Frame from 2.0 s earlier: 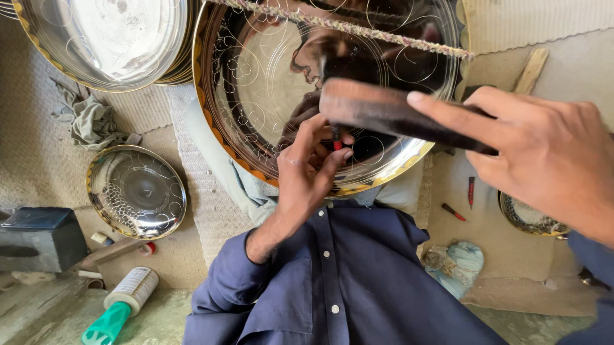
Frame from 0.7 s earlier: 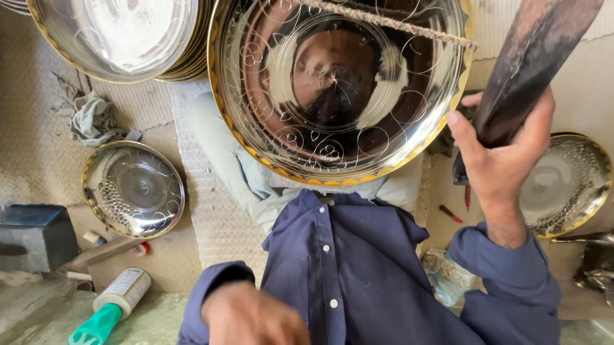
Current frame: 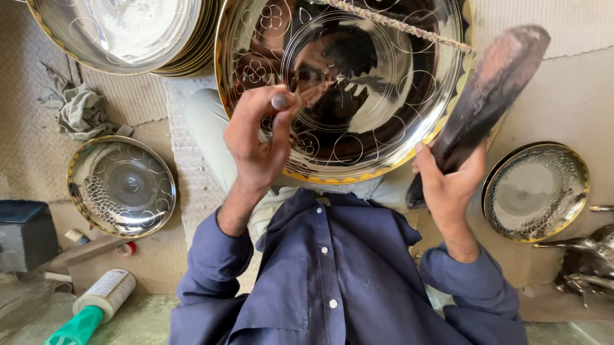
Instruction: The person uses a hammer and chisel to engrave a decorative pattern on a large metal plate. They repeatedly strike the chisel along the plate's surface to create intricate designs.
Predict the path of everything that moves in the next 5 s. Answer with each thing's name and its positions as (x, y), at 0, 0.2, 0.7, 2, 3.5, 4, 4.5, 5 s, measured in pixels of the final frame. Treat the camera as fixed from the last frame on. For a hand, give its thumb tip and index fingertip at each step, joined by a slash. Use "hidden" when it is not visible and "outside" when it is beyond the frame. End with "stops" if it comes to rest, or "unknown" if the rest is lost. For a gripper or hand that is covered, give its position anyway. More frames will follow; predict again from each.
dark wooden striking bat: (480, 105) (489, 152) (498, 103) (564, 64) (427, 126) (438, 128) (527, 108) (424, 98)
small chisel with red band: (281, 102) (301, 108) (326, 101) (330, 101) (367, 122) (359, 115) (366, 120) (330, 110)
left hand: (287, 105)/(281, 91) (315, 119)/(299, 86) (335, 116)/(323, 81) (338, 116)/(329, 83) (356, 135)/(386, 102) (352, 123)/(374, 93) (350, 132)/(379, 102) (332, 118)/(330, 82)
right hand: (421, 145)/(449, 129) (416, 164)/(460, 138) (443, 180)/(473, 146) (508, 115)/(534, 102) (450, 165)/(472, 119) (451, 166)/(478, 120) (466, 155)/(514, 119) (462, 123)/(436, 64)

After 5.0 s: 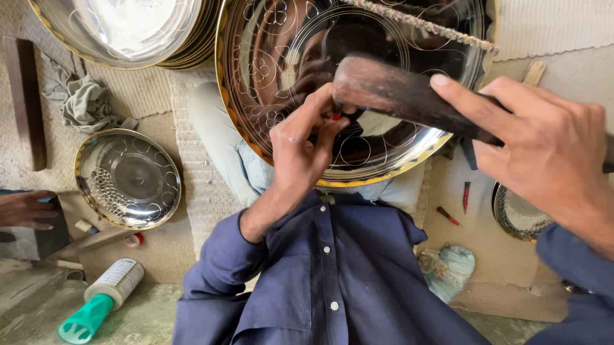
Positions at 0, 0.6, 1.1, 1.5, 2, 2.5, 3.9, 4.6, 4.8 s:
dark wooden striking bat: (436, 103) (417, 89) (431, 80) (507, 81) (496, 132) (498, 169) (424, 134) (417, 111) (424, 87)
small chisel with red band: (337, 113) (331, 114) (294, 119) (295, 137) (306, 113) (366, 136) (351, 139) (324, 130) (328, 125)
left hand: (338, 121)/(337, 85) (340, 126)/(333, 92) (316, 126)/(297, 108) (307, 124)/(296, 120) (316, 120)/(312, 101) (360, 151)/(380, 113) (344, 148)/(358, 113) (338, 137)/(318, 113) (340, 135)/(322, 108)
right hand: (476, 130)/(451, 69) (482, 129)/(438, 58) (471, 124)/(481, 61) (453, 134)/(512, 103) (427, 165)/(469, 140) (437, 197)/(487, 175) (462, 176)/(466, 123) (483, 136)/(424, 80) (494, 119)/(452, 61)

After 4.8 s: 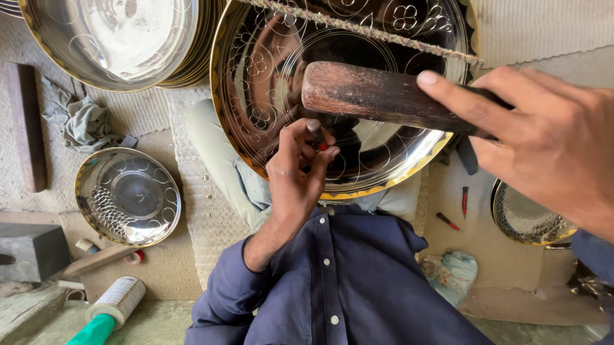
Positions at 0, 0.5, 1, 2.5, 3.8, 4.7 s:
dark wooden striking bat: (408, 100) (399, 93) (425, 129) (521, 233) (383, 95) (387, 102)
small chisel with red band: (319, 138) (329, 135) (355, 143) (384, 177) (315, 134) (320, 133)
left hand: (331, 147)/(312, 123) (336, 149)/(325, 125) (349, 158)/(359, 128) (369, 181)/(409, 181) (326, 140)/(311, 125) (334, 138)/(313, 122)
right hand: (478, 128)/(431, 76) (456, 142)/(421, 76) (462, 172)/(461, 109) (444, 214)/(509, 218) (472, 125)/(404, 78) (470, 126)/(406, 75)

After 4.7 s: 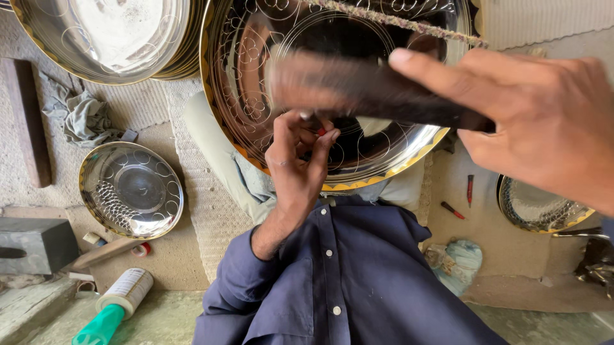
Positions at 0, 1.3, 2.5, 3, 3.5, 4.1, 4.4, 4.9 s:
dark wooden striking bat: (384, 92) (503, 157) (444, 93) (425, 110) (490, 150) (447, 199) (470, 211) (441, 187)
small chisel with red band: (317, 126) (381, 147) (323, 127) (343, 130) (383, 148) (391, 170) (386, 176) (376, 149)
left hand: (331, 131)/(308, 114) (364, 159)/(397, 134) (336, 138)/(320, 109) (347, 142)/(341, 104) (368, 160)/(400, 135) (372, 175)/(416, 173) (371, 180)/(413, 177) (359, 159)/(398, 136)
right hand: (471, 115)/(402, 63) (450, 180)/(482, 163) (476, 130)/(514, 89) (490, 138)/(454, 75) (463, 191)/(489, 150) (430, 213)/(472, 199) (438, 215)/(468, 207) (433, 209)/(469, 191)

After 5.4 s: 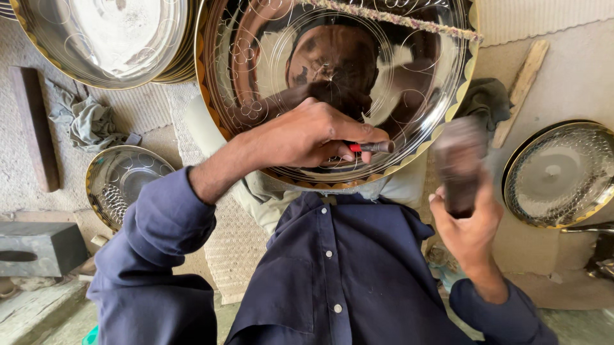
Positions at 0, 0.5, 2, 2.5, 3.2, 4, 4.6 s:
dark wooden striking bat: (460, 165) (418, 97) (466, 68) (433, 90) (411, 187) (480, 101) (377, 79)
small chisel with red band: (367, 147) (336, 118) (314, 129) (329, 125) (364, 173) (333, 132) (300, 129)
left hand: (352, 158)/(388, 135) (327, 135)/(336, 97) (321, 145)/(309, 110) (329, 144)/(330, 103) (345, 181)/(386, 168) (326, 149)/(339, 107) (310, 142)/(293, 107)
right hand: (436, 196)/(470, 162) (468, 148)/(457, 86) (456, 156)/(504, 66) (458, 162)/(455, 92) (412, 215)/(451, 188) (452, 167)/(479, 118) (439, 128)/(390, 71)

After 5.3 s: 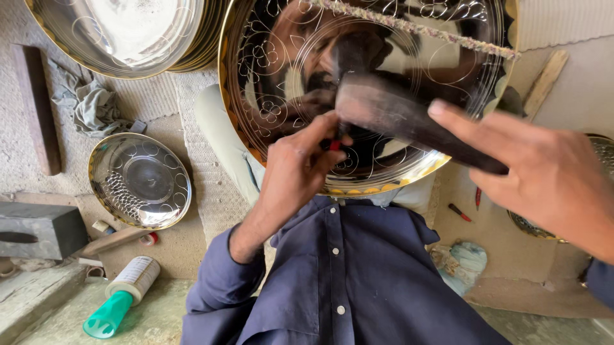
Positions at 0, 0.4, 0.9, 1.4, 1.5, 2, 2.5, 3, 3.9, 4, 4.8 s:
dark wooden striking bat: (417, 120) (437, 167) (422, 187) (445, 152) (443, 145) (411, 105) (377, 118) (271, 242) (464, 119) (436, 121) (415, 81)
small chisel with red band: (337, 139) (371, 157) (371, 167) (359, 147) (352, 142) (323, 131) (311, 144) (301, 135) (357, 139) (349, 138) (320, 135)
left hand: (341, 157)/(339, 115) (351, 170)/(386, 143) (352, 174)/(392, 153) (346, 165)/(369, 127) (341, 162)/(362, 122) (327, 153)/(322, 114) (323, 150)/(301, 127) (312, 152)/(301, 129) (348, 159)/(364, 115) (342, 156)/(354, 111) (334, 148)/(312, 117)
right hand: (471, 170)/(442, 105) (448, 212)/(470, 160) (422, 222)/(452, 188) (453, 199)/(485, 150) (450, 196)/(467, 140) (469, 156)/(438, 96) (440, 155)/(394, 98) outside/(385, 212) (467, 182)/(491, 119) (468, 173)/(469, 108) (478, 123)/(440, 60)

